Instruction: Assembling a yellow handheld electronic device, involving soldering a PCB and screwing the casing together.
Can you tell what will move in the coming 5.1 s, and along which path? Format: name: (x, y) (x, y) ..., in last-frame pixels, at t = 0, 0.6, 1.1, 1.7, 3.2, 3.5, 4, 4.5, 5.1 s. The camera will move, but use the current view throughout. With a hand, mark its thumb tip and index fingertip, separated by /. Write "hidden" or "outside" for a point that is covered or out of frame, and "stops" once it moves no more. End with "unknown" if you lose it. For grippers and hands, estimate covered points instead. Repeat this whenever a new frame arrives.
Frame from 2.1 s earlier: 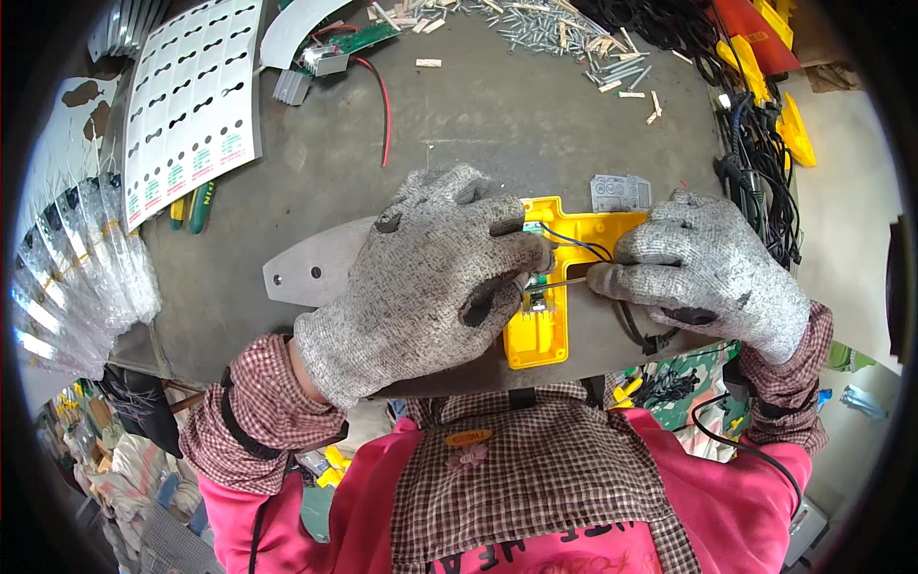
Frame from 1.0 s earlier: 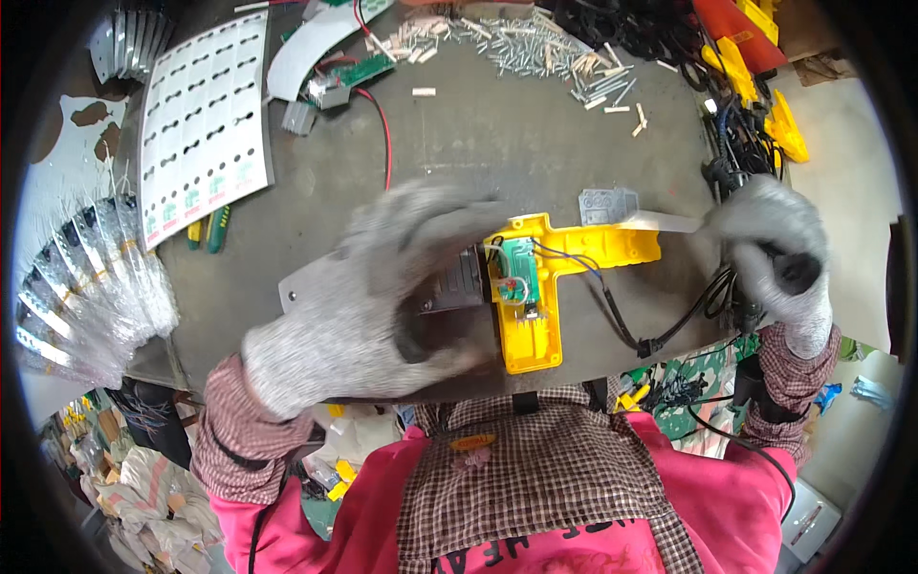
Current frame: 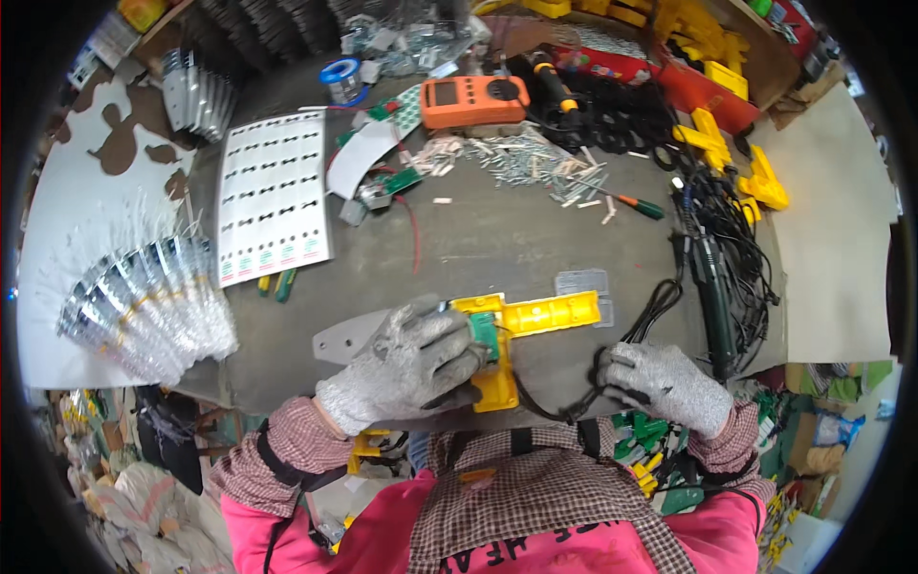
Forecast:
yellow device body with metal heating plate: (470, 327) (476, 333) (467, 325) (453, 322) (464, 323) (472, 321) (461, 324) (405, 323) (406, 313)
black power cord: (631, 337) (639, 333) (637, 321) (668, 328) stops
yellow casing cover half: hidden hidden hidden hidden (737, 298) (675, 294) (508, 326) (524, 318) (451, 314)
left hand: (462, 396)/(474, 355) (535, 326)/(558, 286) (520, 362)/(544, 325) (551, 379)/(540, 324) (567, 369)/(548, 314) (562, 363)/(549, 315) (509, 463)/(528, 432) (575, 368)/(576, 251) (486, 171)/(476, 164)
right hand: (611, 400)/(605, 380) (623, 320)/(611, 297) (621, 314)/(605, 287) (691, 138)/(685, 126) (685, 284)/(682, 244) (618, 287)/(616, 264) (533, 336)/(522, 292) (548, 290)/(544, 272) (485, 147)/(485, 146)

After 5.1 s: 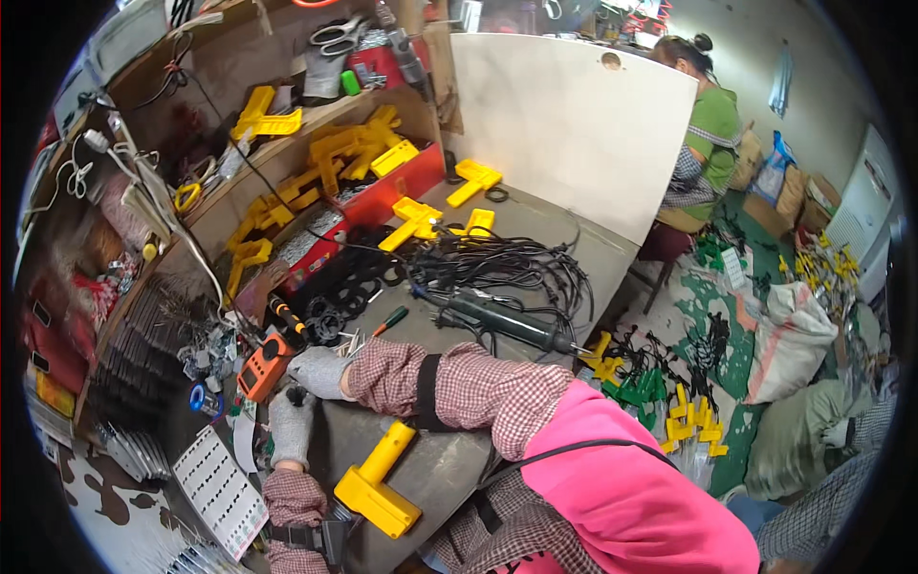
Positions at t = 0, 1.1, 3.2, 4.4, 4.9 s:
yellow device body with metal heating plate: (347, 505) (360, 489) (347, 502) (334, 502) (326, 498)
yellow casing cover half: (373, 485) (389, 462) (387, 483) (378, 492) (380, 484)
left hand: (312, 392)/(306, 392) (408, 534)/(406, 521) (350, 421)/(345, 406) (333, 388)/(333, 370) (364, 393)/(367, 379)
right hand: (302, 377)/(303, 375) (427, 512)/(412, 512) (421, 439)/(411, 437) (423, 452)/(391, 432) (423, 441)/(394, 427)

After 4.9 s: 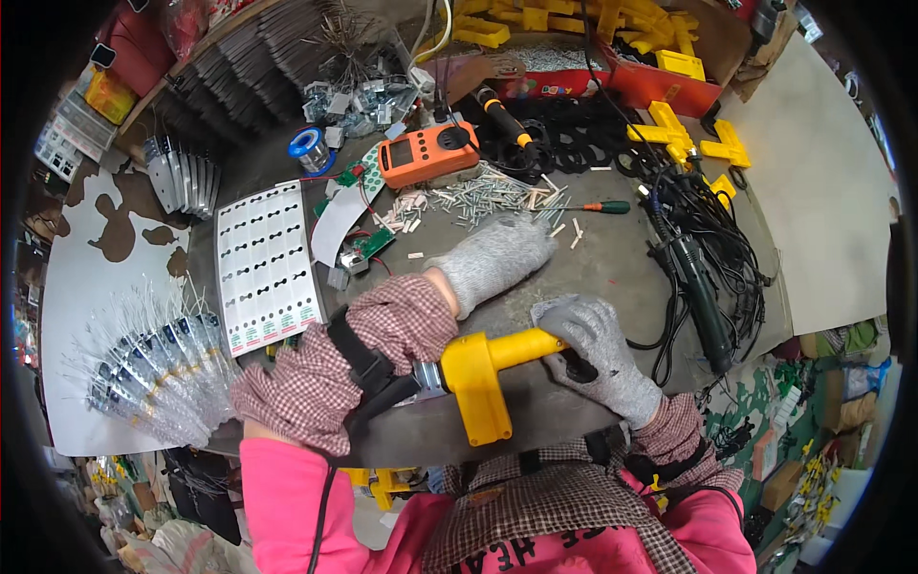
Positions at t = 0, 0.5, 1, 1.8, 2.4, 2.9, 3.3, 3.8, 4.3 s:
yellow device body with metal heating plate: (433, 373) (436, 372) (431, 365) (489, 422) (489, 422) (433, 434) (437, 421) (386, 438) (454, 423)
yellow casing cover half: (478, 369) (479, 363) (475, 362) (485, 368) (485, 368) (471, 374) (471, 388) (485, 378) (501, 381)
left hand: (527, 257)/(538, 244) (537, 260)/(550, 249) (457, 327)/(464, 321) (529, 211)/(530, 201) (474, 304)/(474, 288) (500, 314)/(514, 290) (491, 344)/(484, 337) (526, 376)/(519, 322) (517, 376)/(514, 337)
right hand: (554, 353)/(546, 323) (552, 348)/(543, 315) (551, 350)/(544, 316) (561, 193)/(554, 174) (575, 248)/(571, 236) (539, 377)/(522, 361) (528, 394)/(508, 365) (622, 277)/(611, 256) (564, 262)/(561, 246)

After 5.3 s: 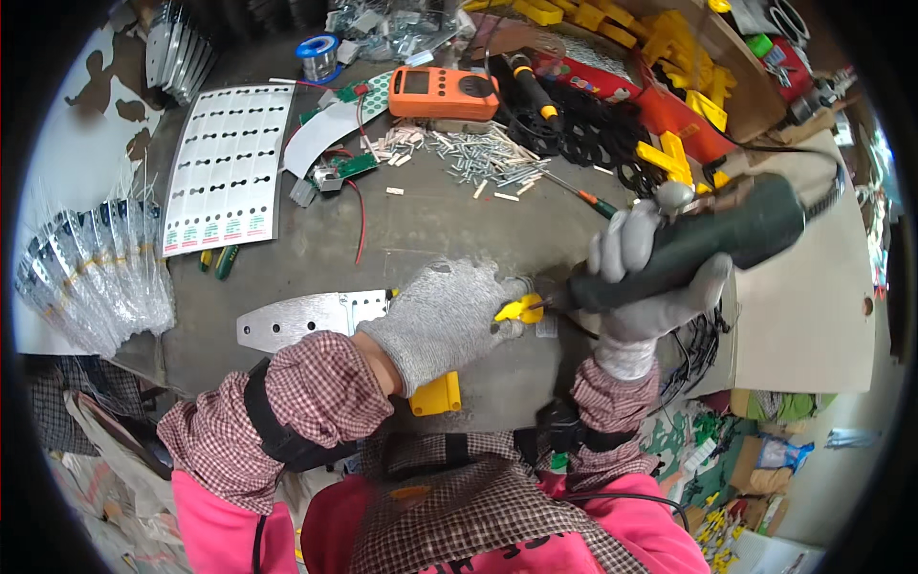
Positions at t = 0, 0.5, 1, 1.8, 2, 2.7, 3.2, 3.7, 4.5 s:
yellow device body with metal heating plate: (387, 309) (383, 285) (374, 300) (386, 306) (403, 306) (393, 309) (369, 314) (365, 329) (421, 342)
yellow casing cover half: (445, 344) (443, 336) (437, 341) hidden hidden (458, 356) (432, 329) (423, 353) (468, 346)
dark green electric screwdriver: (688, 247) (655, 288) (646, 241) (392, 509) (415, 521) (519, 469) (428, 237) (485, 257) (622, 299)
left hand: (521, 329)/(512, 293) (499, 334)/(501, 302) (488, 333)/(498, 288) (512, 306)/(506, 284) (529, 311)/(522, 294) (513, 311)/(505, 293) (431, 344)/(425, 290) (431, 348)/(442, 277) (477, 348)/(473, 290)
right hand: (737, 277)/(669, 180) (674, 388)/(614, 284) (674, 315)/(610, 243) (484, 510)/(405, 451) (502, 505)/(404, 472) (558, 486)/(497, 469) (586, 374)/(513, 180) (420, 311)/(441, 298) (688, 299)/(676, 272)

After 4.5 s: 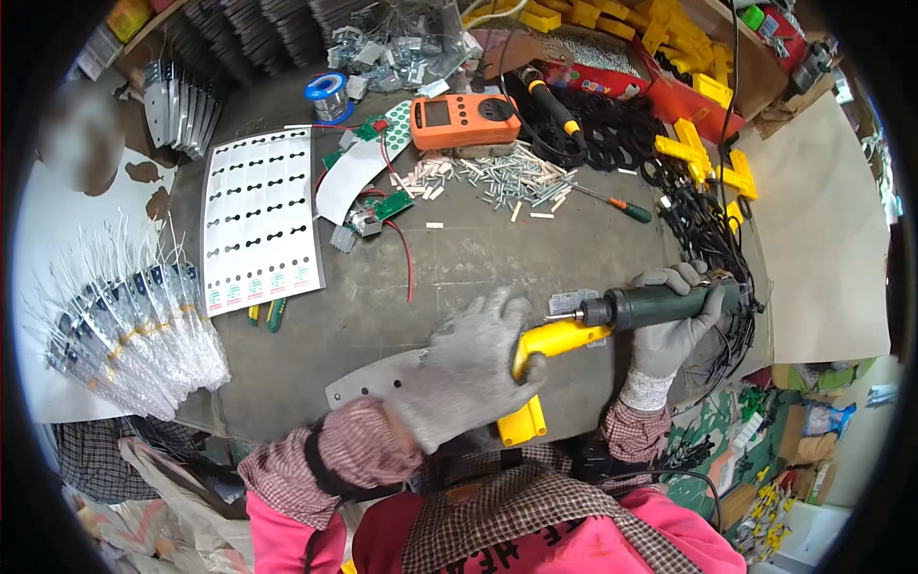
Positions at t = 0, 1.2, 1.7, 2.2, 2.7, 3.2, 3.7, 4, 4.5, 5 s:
yellow device body with metal heating plate: (488, 370) (462, 363) (458, 361) (455, 368) (457, 368) (457, 368) (457, 368) (457, 368) (457, 368) (462, 401)
black power cord: hidden hidden hidden hidden hidden (703, 363) (703, 363) (703, 363) (678, 350) (652, 336)
yellow casing cover half: (528, 366) (503, 363) (500, 358) (500, 365) (503, 365) (503, 365) (503, 365) (503, 365) (503, 365) (504, 390)
dark green electric screwdriver: (663, 304) (646, 316) (654, 336) (645, 337) (683, 313) (730, 282) (735, 331) stops
strip of round green stickers: (359, 162) (359, 162) (359, 162) (359, 162) (359, 162) (306, 143) (396, 233) (400, 242) (342, 209) (323, 237)
left hand: (535, 365)/(525, 312) (465, 413)/(435, 379) (454, 397)/(444, 329) (457, 400)/(450, 339) (431, 334)/(414, 281) (290, 134)/(299, 144) (388, 273)/(385, 247) (397, 270)/(391, 258) (339, 235)/(308, 192) (439, 435)/(433, 367)
right hand: (722, 294)/(709, 269) (721, 292)/(700, 279) (727, 322)/(708, 298) (711, 323)/(687, 308) (729, 297)/(689, 269) (732, 297)/(742, 266) (432, 239)/(448, 200) (428, 269)/(423, 240) (460, 265)/(468, 245) (646, 376)/(628, 345)

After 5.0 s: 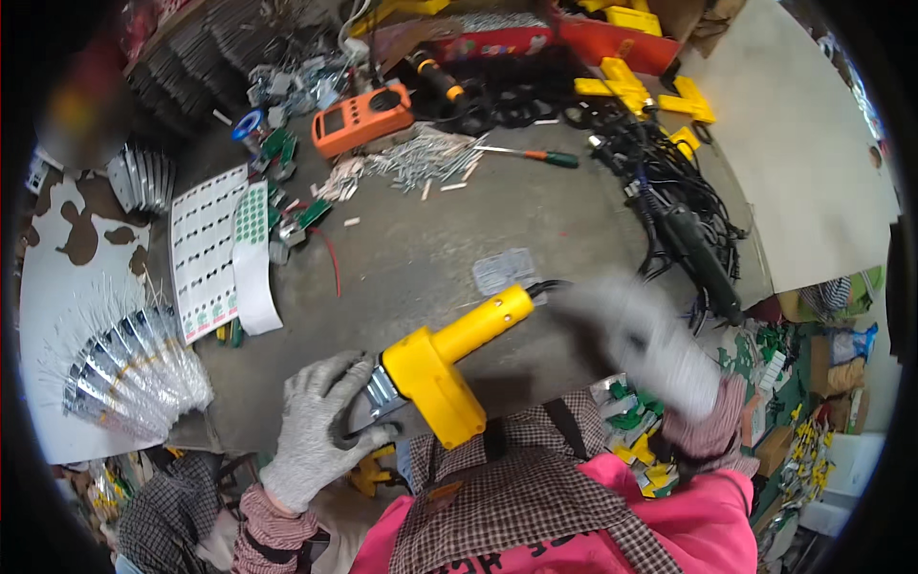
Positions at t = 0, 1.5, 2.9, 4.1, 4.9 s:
metal heating plate: hidden hidden (152, 172) (392, 353) (356, 363)
yellow casing base half: (617, 86) (617, 86) (617, 86) (617, 86) (497, 319)
left hand: (389, 423)/(366, 356) outside (172, 201)/(134, 174) (483, 346)/(502, 299) (445, 375)/(436, 318)
right hand: (602, 334)/(566, 303) (505, 264)/(482, 247) (497, 368)/(469, 350) (510, 296)/(510, 271) (586, 301)/(581, 260)

